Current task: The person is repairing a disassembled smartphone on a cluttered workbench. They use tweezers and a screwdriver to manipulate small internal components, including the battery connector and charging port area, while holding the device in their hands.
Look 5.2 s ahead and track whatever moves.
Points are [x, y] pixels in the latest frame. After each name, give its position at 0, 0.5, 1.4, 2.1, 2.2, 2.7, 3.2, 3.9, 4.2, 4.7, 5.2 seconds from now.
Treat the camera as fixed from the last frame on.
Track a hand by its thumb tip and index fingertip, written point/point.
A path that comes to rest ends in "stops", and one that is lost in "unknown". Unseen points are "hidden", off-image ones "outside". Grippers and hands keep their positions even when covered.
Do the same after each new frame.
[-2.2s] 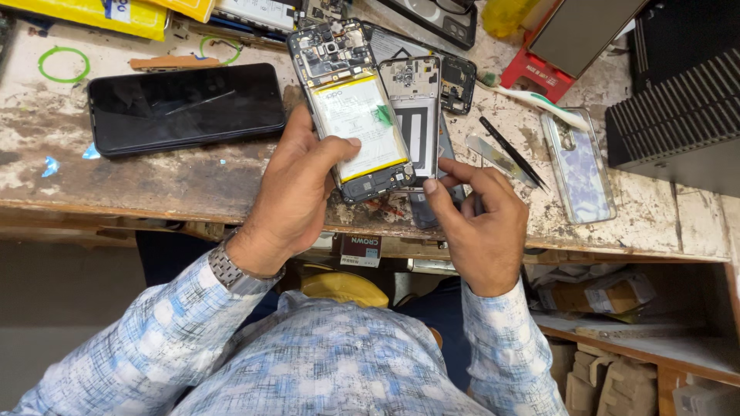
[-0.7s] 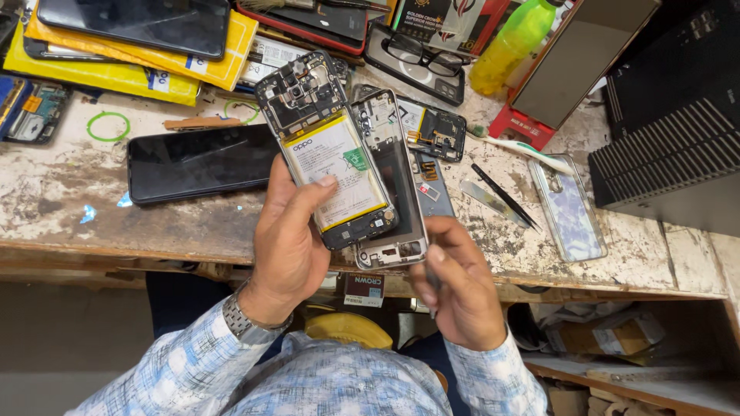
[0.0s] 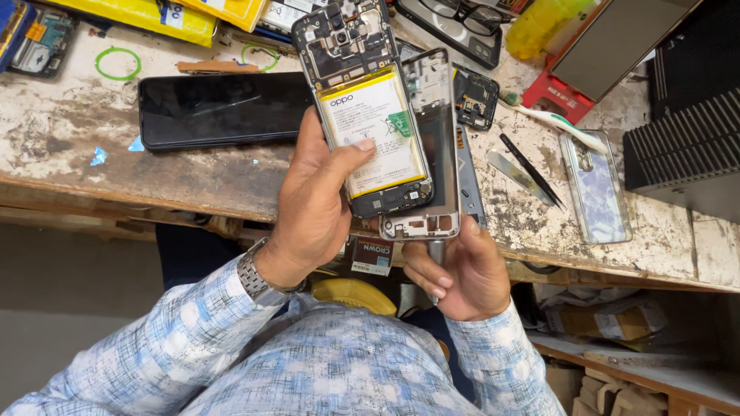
opened Oppo phone with yellow-edged battery: [363, 110] [354, 113] [349, 118] stops
silver phone midframe with black centre: [425, 144] [422, 106] [352, 114] stops
silver precision screwdriver: [436, 263] [479, 215] hidden hidden hidden hidden hidden hidden [438, 217] [441, 228] [439, 225]
left hand: [363, 144]/[361, 105] [335, 128]/[363, 109] [319, 126]/[359, 113] [311, 127]/[356, 105] [308, 127]/[355, 103] [309, 126]/[353, 103] [307, 127]/[351, 102] [302, 130]/[351, 108] [302, 128]/[348, 105] [308, 128]/[355, 106] [316, 131]/[355, 115]
right hand: [471, 213]/[415, 200] [410, 212]/[471, 139] [367, 208]/[431, 144] [364, 210]/[431, 145] [364, 209]/[430, 143] [354, 220]/[434, 142] [360, 212]/[434, 144] [357, 214]/[435, 145] [364, 212]/[445, 143] [364, 213]/[451, 155] [362, 212]/[446, 154]

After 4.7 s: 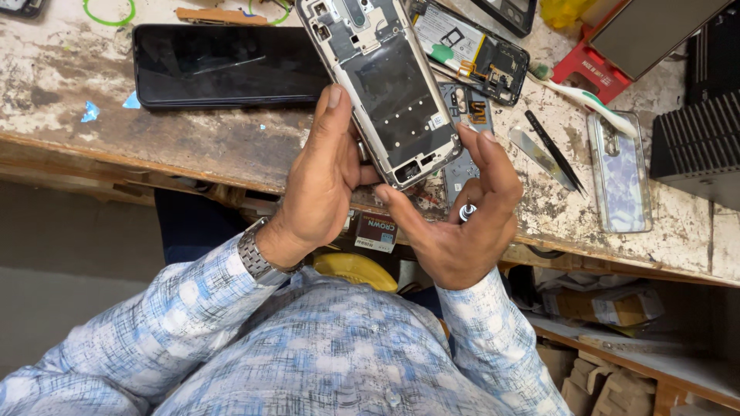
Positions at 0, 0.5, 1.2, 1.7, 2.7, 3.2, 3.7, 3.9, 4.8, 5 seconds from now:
silver phone midframe with black centre: [378, 83] [375, 80] [381, 74] [380, 68] [377, 68] [379, 72] [379, 76] [379, 75] [377, 76] [372, 74]
silver precision screwdriver: [467, 211] [465, 208] [536, 203] [574, 200] [585, 194] [590, 186] [561, 182] [558, 181] [518, 191] [458, 187]
left hand: [329, 90]/[380, 69] [337, 94]/[379, 79] [376, 121]/[375, 86] [376, 119]/[378, 91] [372, 118]/[375, 92] stops
right hand: [381, 190]/[489, 132] [380, 189]/[484, 130] [535, 156]/[534, 144] [570, 178]/[585, 146] [601, 201]/[586, 171] [580, 188]/[624, 174] [545, 186]/[601, 164] [542, 186]/[598, 164] [513, 194]/[563, 188] [460, 197]/[499, 189]

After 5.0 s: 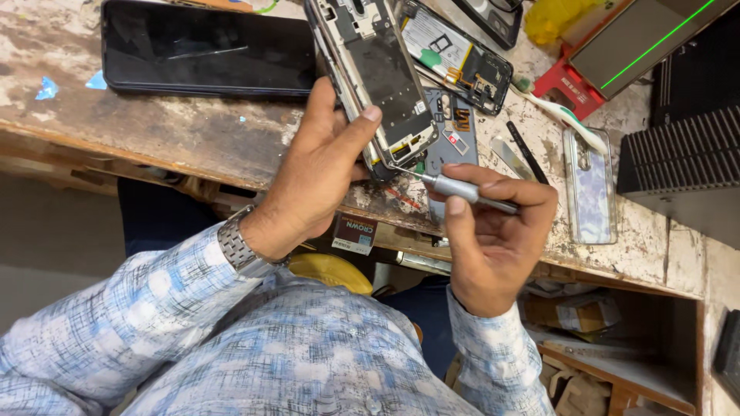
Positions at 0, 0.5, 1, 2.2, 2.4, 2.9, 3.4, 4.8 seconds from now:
silver precision screwdriver: [456, 188] [439, 188] [439, 190] [428, 171] [431, 175] [429, 174] [422, 163] [414, 164]
right hand: [456, 198]/[496, 192] [438, 197]/[475, 187] [439, 200]/[476, 190] [428, 192]/[451, 172] [428, 191]/[458, 182] [431, 191]/[445, 168] [427, 175]/[419, 129] [418, 168]/[419, 135]

